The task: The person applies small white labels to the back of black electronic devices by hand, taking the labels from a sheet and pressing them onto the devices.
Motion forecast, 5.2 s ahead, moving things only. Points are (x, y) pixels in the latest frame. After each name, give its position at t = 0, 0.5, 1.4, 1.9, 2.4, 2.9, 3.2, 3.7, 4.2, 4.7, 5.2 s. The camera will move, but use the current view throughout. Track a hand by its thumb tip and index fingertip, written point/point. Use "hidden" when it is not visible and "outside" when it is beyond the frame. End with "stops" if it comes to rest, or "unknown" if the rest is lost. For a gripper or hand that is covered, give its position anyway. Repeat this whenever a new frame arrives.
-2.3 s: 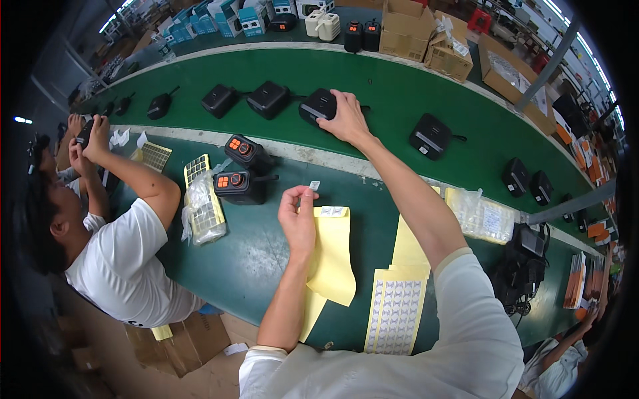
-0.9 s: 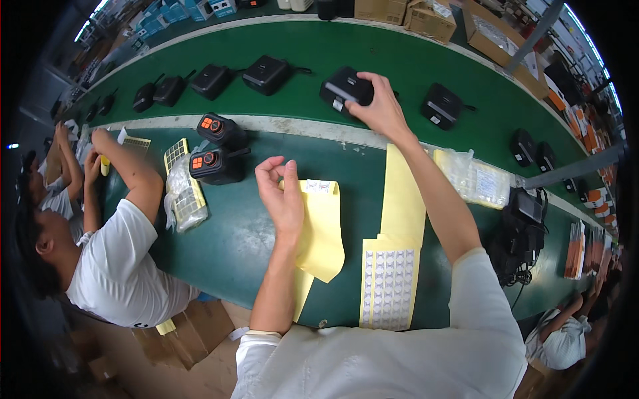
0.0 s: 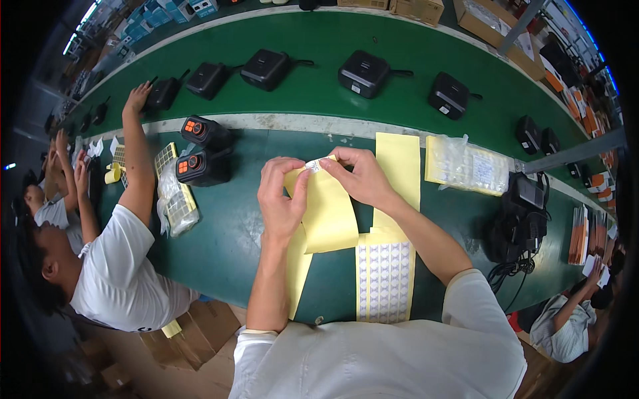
black portable speaker: (266, 69) (266, 69) (259, 110) (270, 146) (284, 128) (353, 77) stops
black portable speaker: (207, 79) (207, 79) (207, 79) (207, 79) (207, 79) (207, 79) (207, 79) (207, 79) (274, 74) (276, 98) (265, 146)
nearly empty yellow label sheet: (327, 207) (318, 207) (295, 234) (316, 240) (320, 226) (319, 210) (322, 203) (319, 212) (308, 235) (306, 245) (305, 243)
left hand: (306, 171)/(300, 167) (276, 165)/(273, 165) (275, 157)/(277, 159) (289, 160)/(289, 163) (285, 160)/(275, 160) (282, 165)/(276, 163) (292, 165)/(284, 162) (305, 168)/(301, 166) (279, 159)/(281, 159) (270, 155)/(276, 159) (278, 159)/(280, 163)
right hand: (322, 162)/(327, 170) (307, 148)/(309, 159) (305, 110)/(310, 85) (315, 157)/(318, 124) (320, 139)/(327, 101) (323, 127)/(325, 104) (319, 161)/(321, 163) (323, 154)/(323, 170) (288, 90)/(302, 57) (298, 103)/(310, 75) (303, 150)/(311, 115)

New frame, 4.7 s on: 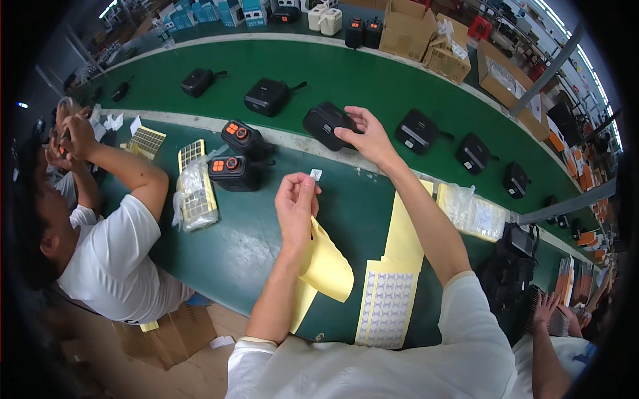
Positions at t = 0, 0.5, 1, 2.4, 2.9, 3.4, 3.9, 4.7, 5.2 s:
black portable speaker: (329, 125) (331, 165) (334, 166) (435, 145) stops
nearly empty yellow label sheet: (326, 262) (327, 261) (331, 260) (269, 231) stops
yellow sheet of white labels: (387, 304) (387, 304) (387, 304) (392, 305) (394, 292) (385, 254) (371, 245) (368, 243) (365, 241)
left hand: (308, 175)/(312, 179) (317, 180)/(316, 184) (320, 183)/(316, 186) (389, 294)/(394, 261) (375, 257)/(378, 246) (369, 221)/(373, 201) (353, 208)/(354, 193) (353, 207)/(353, 199) (348, 202)/(346, 194)
right hand: (337, 132)/(349, 109) (341, 177)/(350, 146) (342, 183)/(352, 150) (407, 195)/(406, 187) (392, 217)/(388, 215) (384, 215)/(380, 209) (379, 207)/(378, 186) (372, 213)/(373, 200) (372, 208)/(374, 208)

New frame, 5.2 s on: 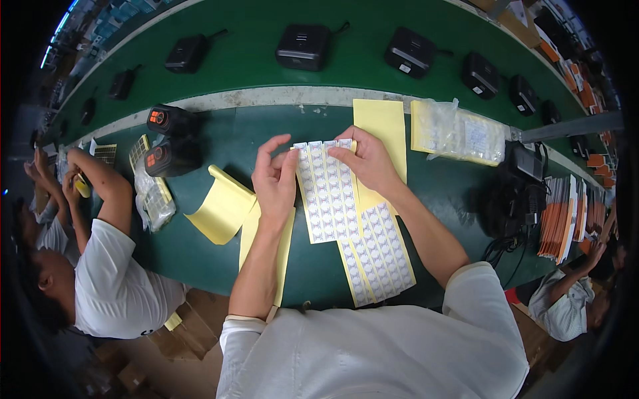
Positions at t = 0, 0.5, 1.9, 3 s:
black portable speaker: (304, 47) (304, 47) (284, 111) (301, 91)
yellow sheet of white labels: (327, 192) (324, 191) (314, 224) (315, 206)
left hand: (295, 151)/(292, 142) (282, 135)/(284, 134) (289, 132)/(291, 133) (281, 128)/(271, 128)
right hand: (328, 150)/(332, 149) (325, 150)/(330, 147) (315, 126)/(324, 85) (325, 104)/(336, 64)

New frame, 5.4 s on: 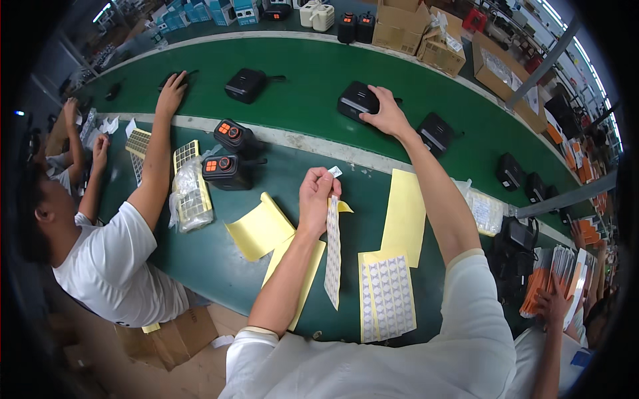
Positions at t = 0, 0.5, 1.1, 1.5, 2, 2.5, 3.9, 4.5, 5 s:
black portable speaker: (357, 102) (348, 155) (344, 162) (344, 162) (352, 147) (413, 131) stops
black portable speaker: (246, 85) (246, 85) (246, 85) (246, 85) (246, 85) (246, 85) (314, 95) (327, 123) (332, 155)
yellow sheet of white labels: (333, 249) (345, 255) (354, 245) (353, 244) (355, 233) (354, 239) (351, 233) (352, 223) (357, 228)
left hand: (327, 171)/(329, 174) (329, 175)/(331, 179) (324, 176)/(326, 178) (324, 177)/(326, 180) (323, 172)/(321, 179) (325, 174)/(324, 178) (324, 173)/(324, 172) (310, 168)/(315, 170) (323, 172)/(324, 176)
right hand: (360, 115)/(369, 85) (356, 168)/(365, 141) (347, 180)/(359, 150) (348, 181)/(359, 152) (358, 161)/(373, 131) (372, 151)/(377, 130) (323, 116)/(338, 80) (337, 129)/(350, 108) (344, 172)/(355, 144)

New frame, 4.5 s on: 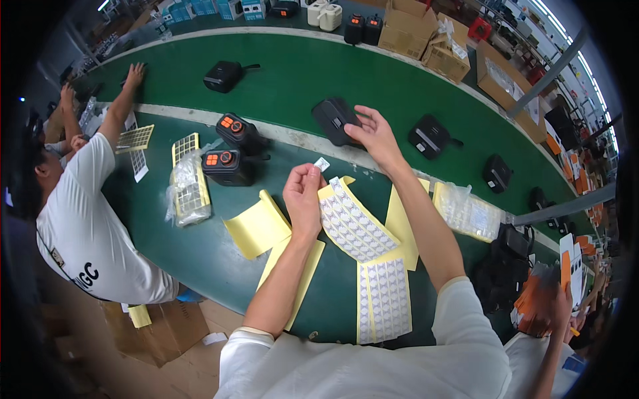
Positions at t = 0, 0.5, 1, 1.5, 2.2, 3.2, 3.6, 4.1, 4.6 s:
black portable speaker: (336, 121) (341, 153) (341, 154) (348, 151) (376, 114) (422, 128) stops
yellow sheet of white labels: (354, 223) (360, 229) (359, 229) (361, 229) (355, 231) (351, 254) (351, 254) (349, 249) (354, 235)
left hand: (315, 166)/(320, 168) (328, 171)/(329, 174) (327, 170)/(328, 176) (332, 170)/(328, 179) (325, 170)/(326, 177) (350, 189)/(350, 187) (350, 191)/(351, 190) (351, 188)/(349, 190) (332, 176)/(331, 179)
right hand: (344, 128)/(357, 108) (349, 171)/(361, 144) (349, 174)/(360, 147) (353, 174)/(367, 145) (376, 129)/(389, 107) (366, 181)/(360, 184) (365, 185)/(362, 188) (362, 185)/(360, 185) (345, 134)/(353, 109)

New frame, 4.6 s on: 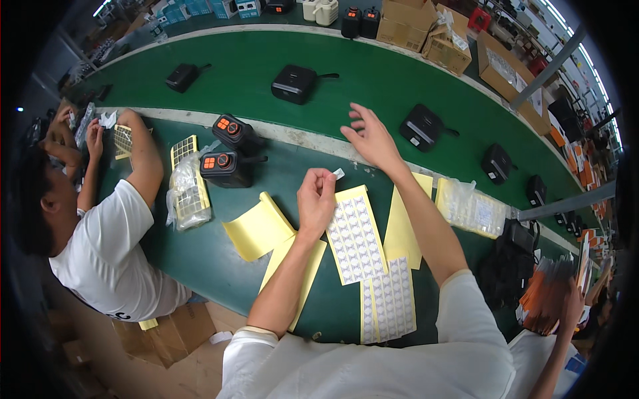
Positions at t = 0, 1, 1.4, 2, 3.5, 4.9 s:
black portable speaker: (295, 84) (321, 99) (350, 157) (348, 159) (395, 118) (395, 118)
left hand: (331, 176)/(331, 179) (331, 175)/(331, 176) (333, 173)/(334, 176) (333, 175)/(332, 180) (332, 174)/(333, 174) (356, 197)/(356, 198)
right hand: (344, 131)/(352, 106) (323, 109)/(337, 81) (358, 169)/(365, 145) (353, 177)/(363, 151) (359, 201)/(358, 186) (371, 197)/(372, 199)

